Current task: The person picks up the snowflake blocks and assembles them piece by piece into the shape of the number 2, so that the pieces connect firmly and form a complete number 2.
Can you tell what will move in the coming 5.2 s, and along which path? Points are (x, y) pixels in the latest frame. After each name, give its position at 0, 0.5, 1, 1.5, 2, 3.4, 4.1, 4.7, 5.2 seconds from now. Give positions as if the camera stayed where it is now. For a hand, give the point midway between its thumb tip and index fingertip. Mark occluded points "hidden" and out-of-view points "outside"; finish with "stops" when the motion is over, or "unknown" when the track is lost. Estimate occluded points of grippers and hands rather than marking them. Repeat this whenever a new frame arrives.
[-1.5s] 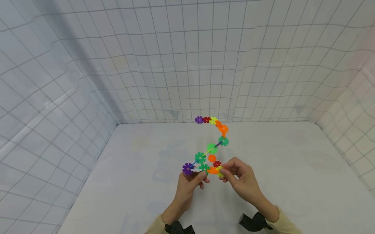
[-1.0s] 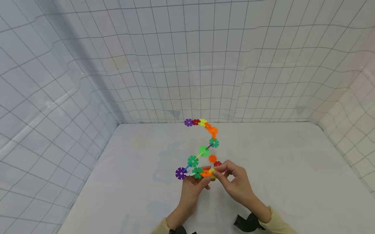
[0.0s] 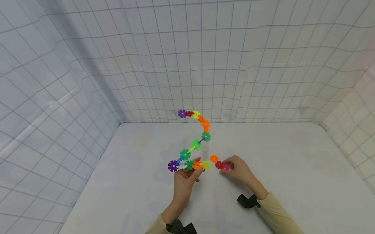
multicolored snowflake block number 2: (196, 145) (195, 143) (196, 144) (199, 144) (201, 146) (204, 148) (202, 148) (202, 148) (195, 144)
yellow snowflake block: (206, 166) (206, 164) (207, 165) (209, 167) (211, 169) (213, 171) (210, 171) (210, 172) (203, 165)
pink snowflake block: (226, 168) (230, 171) (229, 168) (225, 170) (223, 172) (222, 172) (219, 172) (218, 172) (212, 166)
right hand: (216, 167) (224, 171) (222, 166) (219, 167) (218, 169) (216, 169) (214, 173) (214, 174) (216, 162)

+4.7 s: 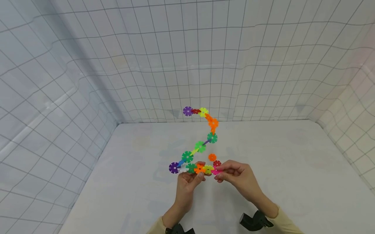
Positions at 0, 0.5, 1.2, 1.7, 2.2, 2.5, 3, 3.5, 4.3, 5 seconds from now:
multicolored snowflake block number 2: (200, 147) (193, 143) (193, 143) (192, 143) (193, 143) (194, 143) (196, 143) stops
yellow snowflake block: (208, 170) (201, 164) (201, 164) (201, 164) (201, 164) (202, 165) (203, 166) stops
pink snowflake block: (216, 171) (210, 164) (210, 165) (210, 165) (210, 165) (211, 166) (212, 167) stops
red snowflake block: (217, 164) (217, 164) (218, 167) (219, 172) (222, 167) (224, 168) (223, 167) stops
left hand: (198, 167) (192, 162) (191, 162) (191, 162) (191, 162) (193, 162) (194, 163) stops
right hand: (212, 173) (214, 160) (212, 167) (213, 172) (214, 166) (217, 167) (217, 167) (218, 169) stops

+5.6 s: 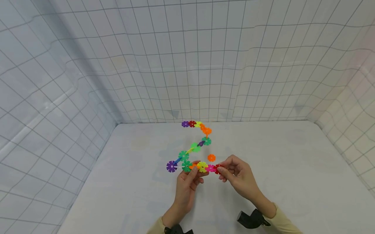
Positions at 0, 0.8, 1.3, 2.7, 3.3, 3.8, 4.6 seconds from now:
multicolored snowflake block number 2: (196, 148) (189, 152) (185, 152) (182, 153) (185, 154) stops
yellow snowflake block: (202, 167) (198, 169) (194, 167) (190, 164) (193, 166) (194, 168) (195, 168)
pink snowflake block: (211, 168) (206, 170) (202, 167) (198, 165) (201, 167) (203, 168) (203, 169)
red snowflake block: (219, 169) (214, 171) (210, 168) (205, 165) (209, 168) (211, 168) (211, 170)
orange snowflake block: (212, 158) (212, 158) (212, 158) (221, 164) (219, 168) stops
right hand: (214, 169) (208, 170) (207, 162) (216, 164) (215, 171) (215, 173) (214, 174)

